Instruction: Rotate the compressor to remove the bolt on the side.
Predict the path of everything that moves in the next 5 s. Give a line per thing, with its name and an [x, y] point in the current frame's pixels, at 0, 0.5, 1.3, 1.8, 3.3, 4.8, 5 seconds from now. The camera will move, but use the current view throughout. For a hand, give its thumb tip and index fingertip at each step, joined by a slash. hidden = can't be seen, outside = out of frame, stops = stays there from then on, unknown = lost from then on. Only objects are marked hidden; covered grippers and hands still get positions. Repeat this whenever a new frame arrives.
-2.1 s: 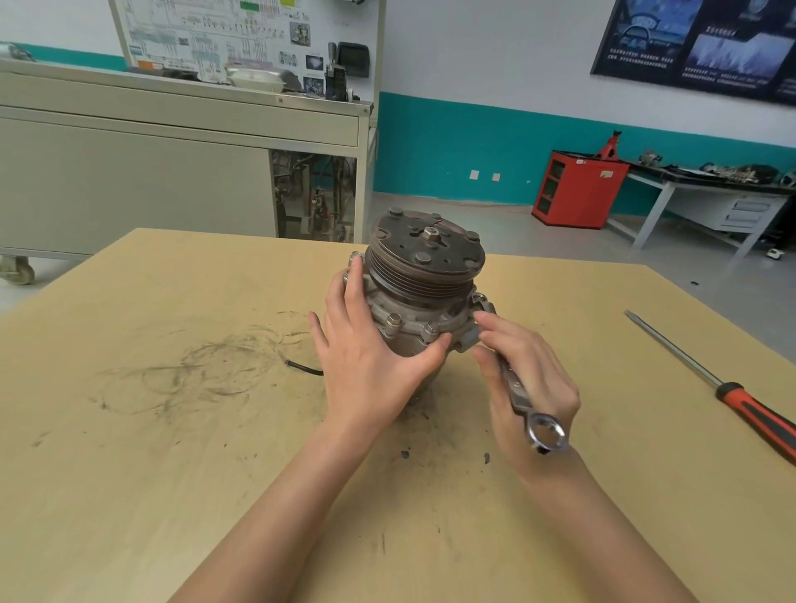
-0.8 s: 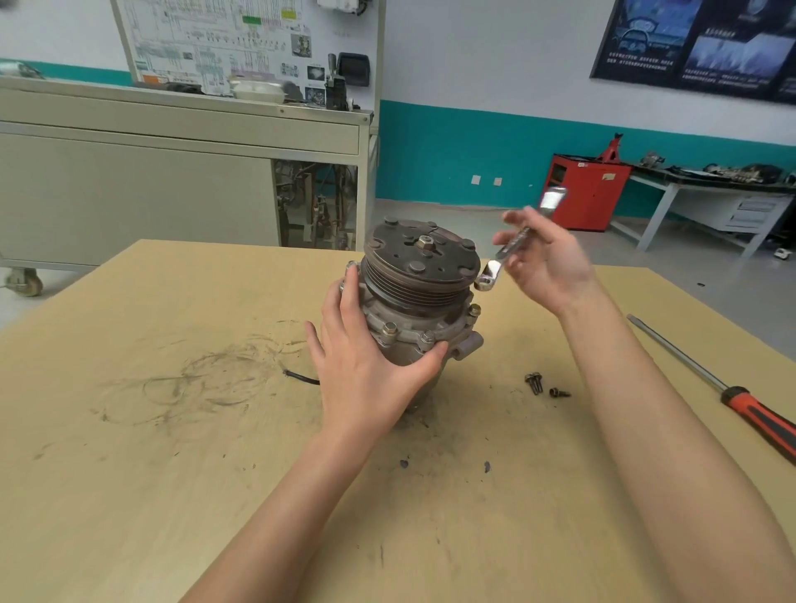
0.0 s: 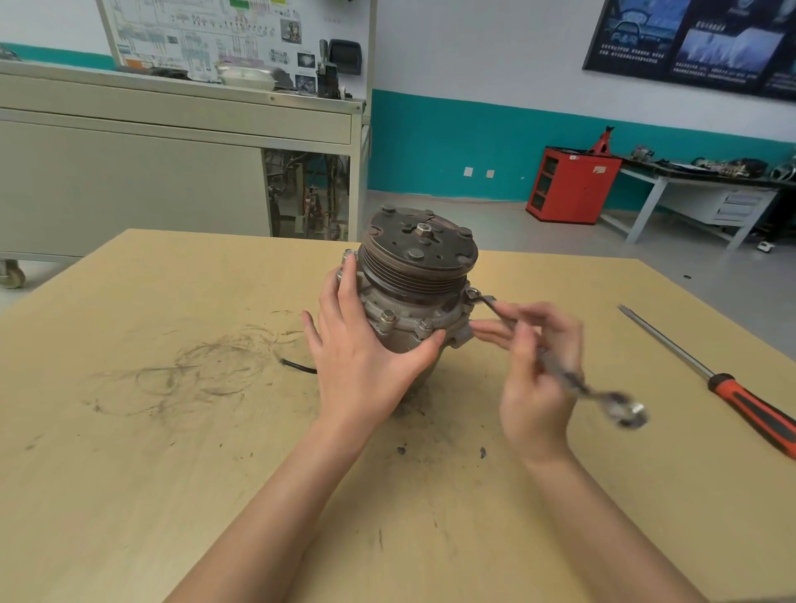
offset ring wrench: [547, 357] [483, 251] [504, 360] [544, 332] [566, 311] [526, 336] [519, 335]
right hand: [520, 317]/[519, 305] [477, 232]/[463, 231] [484, 342]/[479, 319] [560, 324]/[551, 325] [566, 311]/[553, 305] [502, 311]/[507, 310] [495, 310]/[502, 305]

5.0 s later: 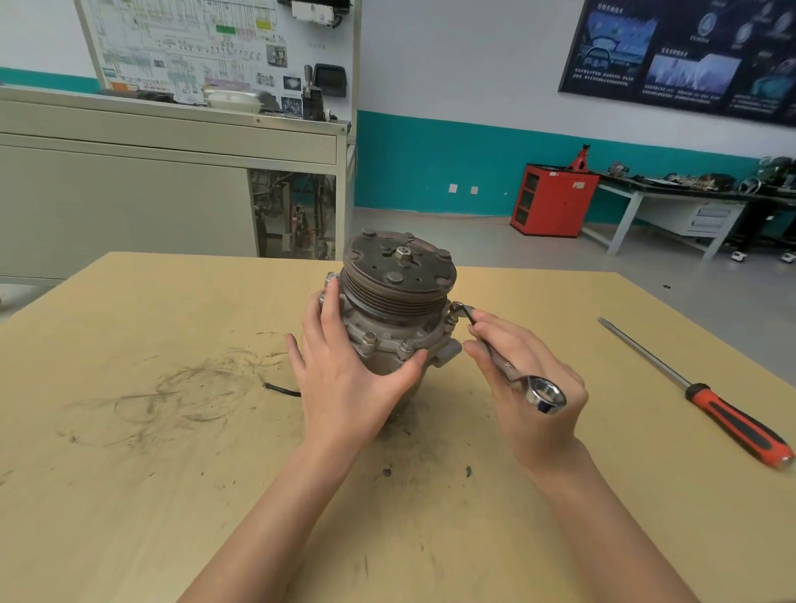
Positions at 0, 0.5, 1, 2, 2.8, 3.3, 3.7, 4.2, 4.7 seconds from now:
offset ring wrench: [498, 356] [545, 360] [453, 274] [488, 386] [505, 233] [512, 364] [548, 352] [451, 259] [557, 331]
right hand: [473, 332]/[481, 325] [529, 339]/[503, 340] [442, 260]/[420, 262] [471, 362]/[465, 348] [503, 212]/[487, 210] [487, 333]/[469, 317] [531, 327]/[519, 309] [439, 240]/[434, 237] [554, 289]/[513, 315]

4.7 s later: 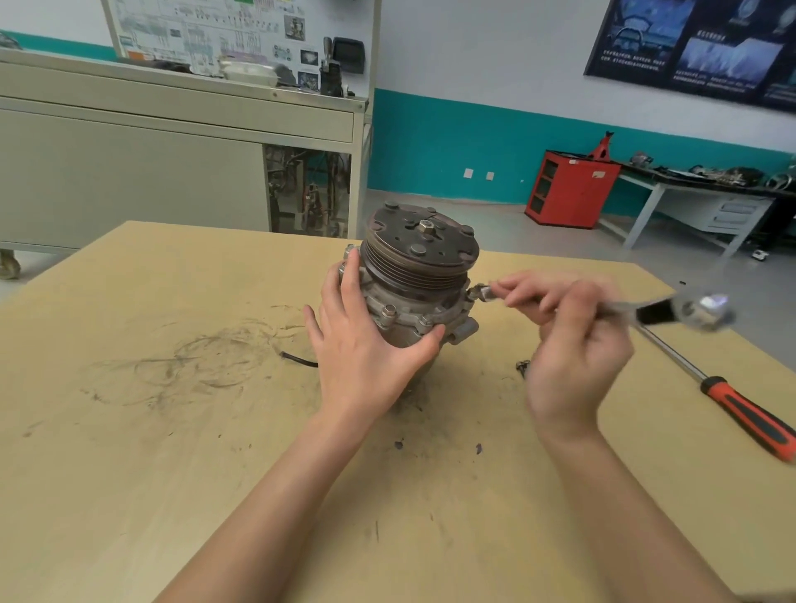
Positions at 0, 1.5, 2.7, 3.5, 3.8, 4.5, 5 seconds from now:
offset ring wrench: [585, 306] [556, 342] [577, 230] [537, 351] [566, 280] [564, 206] [546, 337]
right hand: [584, 263]/[539, 288] [521, 328]/[533, 300] [598, 198]/[558, 216] [527, 325]/[512, 329] [555, 275]/[564, 261] [557, 200]/[562, 186] [529, 307]/[519, 309]

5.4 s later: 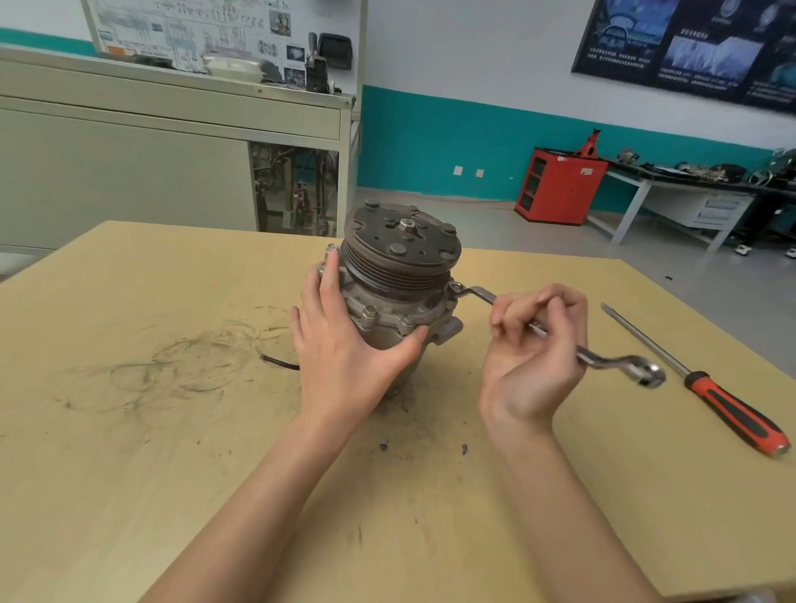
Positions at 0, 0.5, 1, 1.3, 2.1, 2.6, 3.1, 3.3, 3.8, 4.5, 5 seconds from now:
offset ring wrench: [547, 333] [466, 239] [601, 305] [515, 343] [539, 288] [550, 263] [550, 328] [527, 351] [484, 256] [501, 286] [566, 283]
short dark bolt: [455, 290] [455, 290] [455, 290] [455, 290] [455, 290] [455, 290] [455, 290] [455, 290] [455, 290] [453, 291] [516, 304]
right hand: [538, 301]/[534, 300] [449, 211]/[447, 210] [582, 279]/[593, 296] [500, 312]/[488, 333] unknown

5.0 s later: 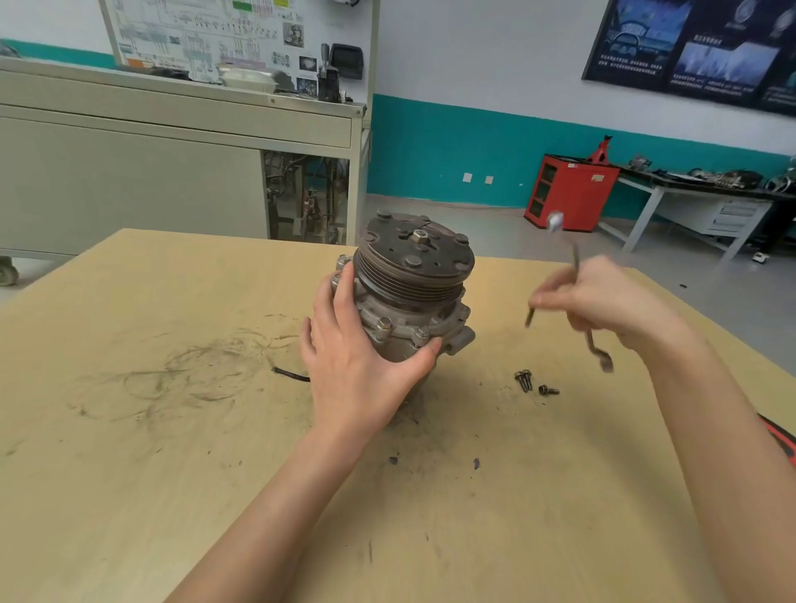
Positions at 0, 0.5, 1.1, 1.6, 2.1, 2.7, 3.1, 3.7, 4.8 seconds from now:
metal compressor with pulley: [405, 307] [404, 310] [394, 314] stops
offset ring wrench: [581, 295] [561, 356] [489, 303] [507, 270] [561, 333] [545, 342] [454, 259] [554, 328] [555, 320]
short dark bolt: [530, 316] [522, 371] [531, 378] [531, 378] hidden hidden hidden hidden hidden
left hand: [438, 336]/[349, 260] [434, 342]/[330, 234] [404, 299]/[385, 244] [419, 310]/[311, 230] [418, 315]/[331, 232] [390, 288]/[350, 247] [388, 288]/[352, 247] [389, 285]/[349, 246] [387, 285]/[345, 246]
right hand: [526, 298]/[530, 301] [517, 353]/[534, 369] [457, 260]/[447, 323] [491, 219]/[469, 275] [576, 290]/[559, 321] [548, 293]/[521, 323] [447, 232]/[454, 240] [554, 286]/[548, 318] [540, 282]/[546, 314]

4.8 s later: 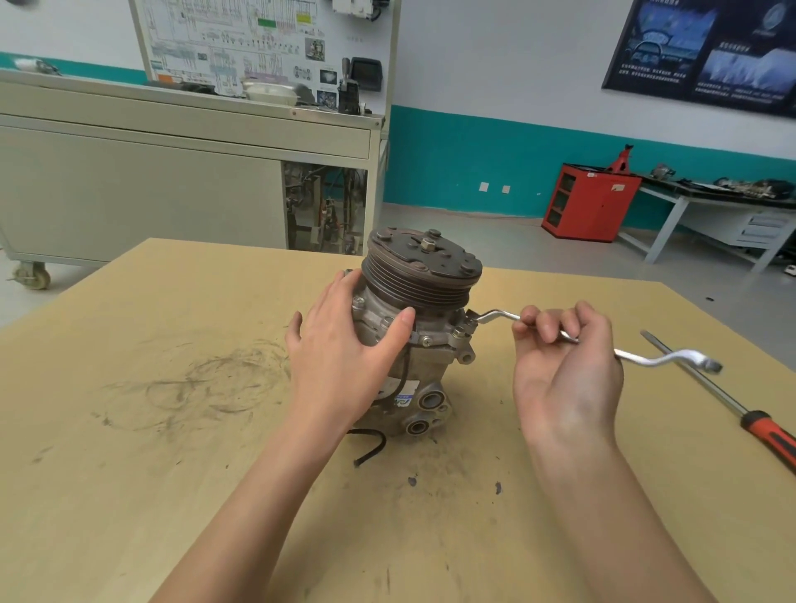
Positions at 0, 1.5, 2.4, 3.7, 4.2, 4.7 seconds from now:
offset ring wrench: [585, 342] [568, 328] [586, 349] [584, 346] [514, 292] [586, 314]
right hand: [568, 302]/[575, 336] [552, 299]/[567, 325] [574, 305]/[564, 338] [553, 306]/[563, 338] [509, 274]/[529, 292] [557, 288]/[571, 307]

